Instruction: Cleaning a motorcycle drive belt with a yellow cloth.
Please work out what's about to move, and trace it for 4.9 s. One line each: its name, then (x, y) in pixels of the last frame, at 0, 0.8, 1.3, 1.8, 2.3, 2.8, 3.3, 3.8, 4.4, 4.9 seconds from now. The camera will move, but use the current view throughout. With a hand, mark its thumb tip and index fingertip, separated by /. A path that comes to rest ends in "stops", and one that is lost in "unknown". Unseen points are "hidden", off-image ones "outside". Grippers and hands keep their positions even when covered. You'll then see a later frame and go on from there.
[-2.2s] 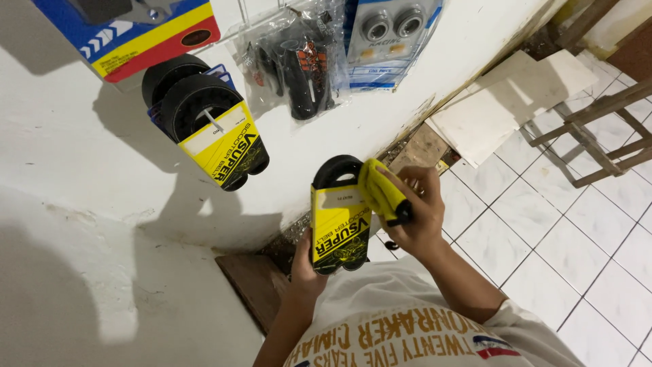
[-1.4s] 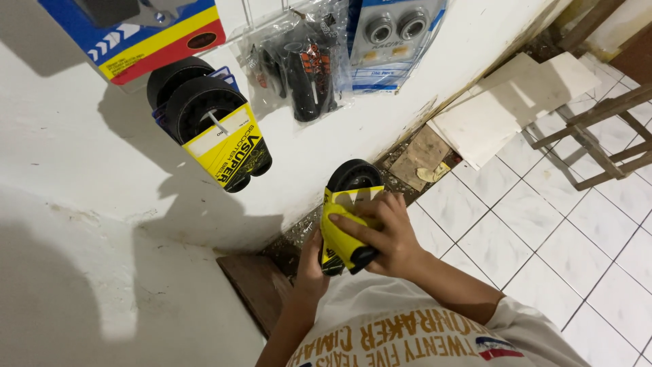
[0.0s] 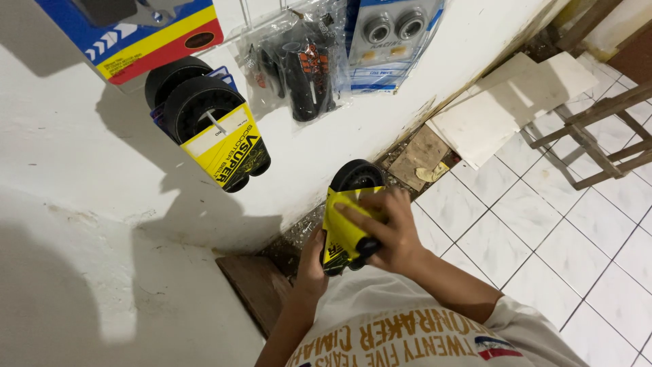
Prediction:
black drive belt in yellow sleeve: (351, 212) (348, 221) (354, 214) (345, 217) (357, 225) (356, 218) (346, 217) (329, 210) (323, 201) (350, 218)
yellow cloth with black trim: (351, 228) (389, 193) (350, 228) (390, 205) (385, 203) (361, 218) (392, 194) (370, 219) (364, 262) (388, 199)
left hand: (318, 230)/(341, 223) (322, 242)/(340, 236) (320, 230)/(340, 221) (321, 242)/(337, 234) (328, 236)/(345, 225) (324, 233)/(341, 226) (311, 234)/(336, 226) (292, 230)/(327, 223) (289, 224)/(324, 211) (341, 260)/(332, 231)
right hand: (351, 244)/(340, 207) (388, 207)/(389, 171) (350, 248)/(340, 207) (389, 221)/(391, 185) (380, 211)/(389, 175) (357, 234)/(355, 199) (390, 208)/(395, 175) (371, 236)/(368, 196) (374, 274)/(350, 248) (386, 219)/(377, 182)

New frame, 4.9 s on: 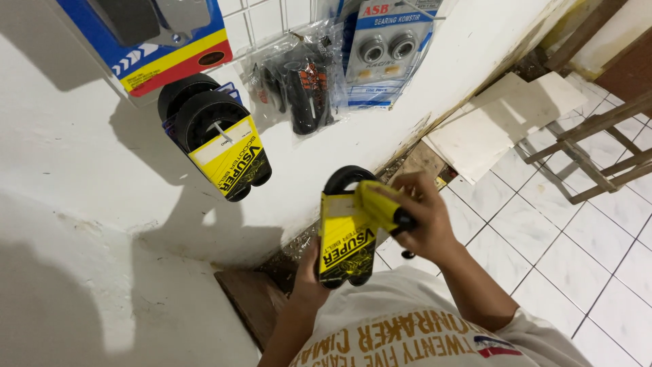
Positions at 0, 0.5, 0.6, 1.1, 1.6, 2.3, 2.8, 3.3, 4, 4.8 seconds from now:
black drive belt in yellow sleeve: (347, 227) (327, 213) (325, 212) (345, 232) (339, 219) (342, 220) (351, 224) (348, 224) (341, 232) (346, 236)
yellow cloth with black trim: (383, 207) (347, 269) (345, 281) (372, 211) (346, 283) (337, 266) (348, 249) (343, 246) (379, 208) (361, 222)
left hand: (340, 270)/(330, 241) (291, 238)/(321, 227) (290, 235)/(322, 224) (312, 245)/(334, 232) (303, 237)/(335, 227) (305, 242)/(337, 231) (318, 245)/(342, 231) (319, 251)/(337, 234) (309, 249)/(329, 238) (321, 254)/(336, 239)
right hand: (381, 227)/(372, 191) (350, 287)/(333, 251) (351, 294)/(329, 272) (368, 218)/(367, 183) (350, 292)/(329, 274) (339, 273)/(327, 244) (344, 263)/(333, 236) (349, 266)/(330, 233) (377, 227)/(380, 191) (355, 229)/(352, 199)

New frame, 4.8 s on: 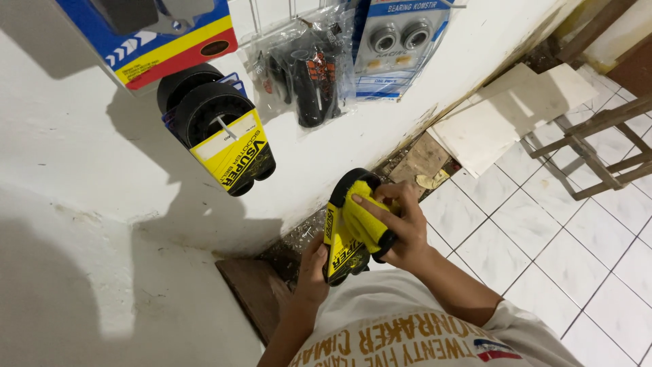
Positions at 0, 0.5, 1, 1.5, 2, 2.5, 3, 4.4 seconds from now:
black drive belt in yellow sleeve: (348, 228) (348, 219) (345, 227) (337, 212) (339, 211) (356, 226) (352, 222) (347, 216)
yellow cloth with black trim: (367, 218) (339, 257) (383, 201) (359, 250) (345, 279) (362, 217) (353, 227) (359, 229)
left hand: (323, 246)/(338, 232) (319, 244)/(331, 231) (309, 241)/(337, 231) (302, 233)/(335, 223) (302, 229)/(333, 217) (322, 239)/(347, 232) (317, 237)/(339, 226) (339, 251)/(337, 230)
right hand: (360, 224)/(358, 194) (332, 265)/(321, 241) (381, 209)/(380, 177) (360, 270)/(340, 248) (342, 286)/(327, 261) (365, 225)/(361, 188) (362, 251)/(338, 222) (355, 249)/(340, 222)

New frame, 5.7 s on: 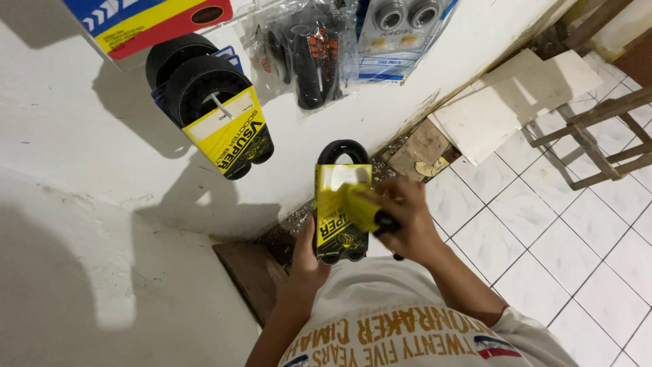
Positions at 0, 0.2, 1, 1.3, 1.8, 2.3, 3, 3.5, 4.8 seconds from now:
black drive belt in yellow sleeve: (342, 202) (333, 197) (334, 198) (335, 200) (339, 205) (334, 201) (329, 199) (339, 207) (338, 204)
yellow cloth with black trim: (366, 209) (354, 254) (354, 234) (362, 224) (383, 199) (373, 235) (363, 257) (381, 195) (380, 200)
left hand: (310, 219)/(338, 215) (299, 217)/(332, 207) (326, 232)/(326, 214) (335, 241)/(317, 213) (333, 240)/(326, 214) (298, 213)/(324, 204) (293, 214)/(322, 205) (303, 220)/(330, 213) (334, 237)/(330, 217)
right hand: (374, 225)/(368, 185) (358, 259)/(337, 233) (357, 252)/(338, 228) (371, 234)/(358, 201) (384, 220)/(372, 186) (378, 250)/(356, 231) (378, 269)/(359, 251) (386, 210)/(382, 178) (377, 214)/(371, 191)

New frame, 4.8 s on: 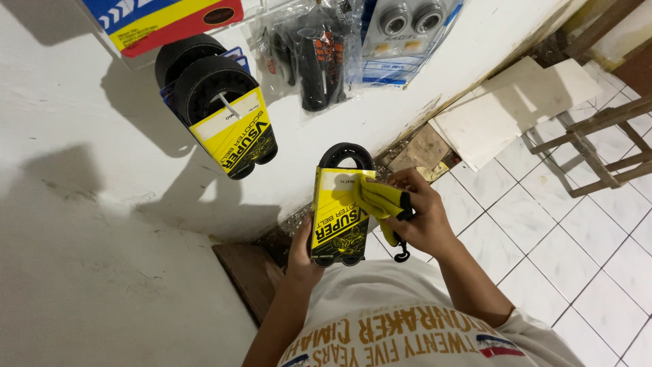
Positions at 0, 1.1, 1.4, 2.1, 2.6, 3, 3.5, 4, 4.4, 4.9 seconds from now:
yellow cloth with black trim: (383, 201) (383, 204) (385, 203) (396, 192) (389, 197) (385, 198) stops
left hand: (336, 237)/(333, 217) (311, 217)/(336, 208) (331, 229)/(343, 218) (318, 215)/(344, 208) (314, 213)/(338, 205) (312, 215)/(339, 206) stops
right hand: (380, 215)/(375, 192) (384, 219)/(378, 201) (384, 218)/(379, 197) (391, 209)/(393, 187) (386, 213)/(385, 185) (384, 214)/(382, 189) stops

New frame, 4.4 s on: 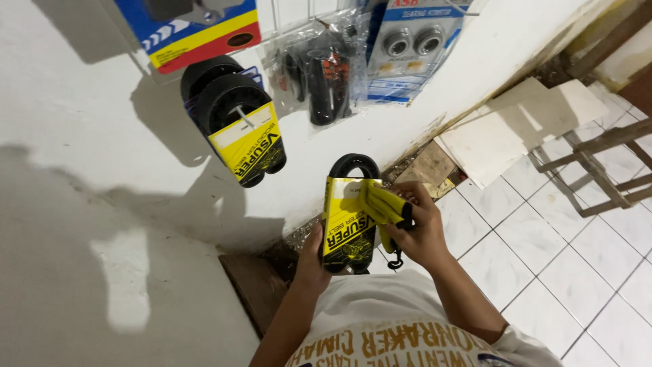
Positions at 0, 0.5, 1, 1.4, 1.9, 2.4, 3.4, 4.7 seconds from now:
yellow cloth with black trim: (386, 207) (384, 209) (385, 208) (386, 208) (389, 208) (356, 247) (374, 214) (374, 211)
right hand: (386, 224)/(382, 198) (383, 225)/(382, 200) (386, 225)/(383, 202) (386, 226)/(384, 202) (385, 225)/(386, 202) (366, 263)/(345, 233) (380, 234)/(370, 192) (379, 231)/(370, 187)

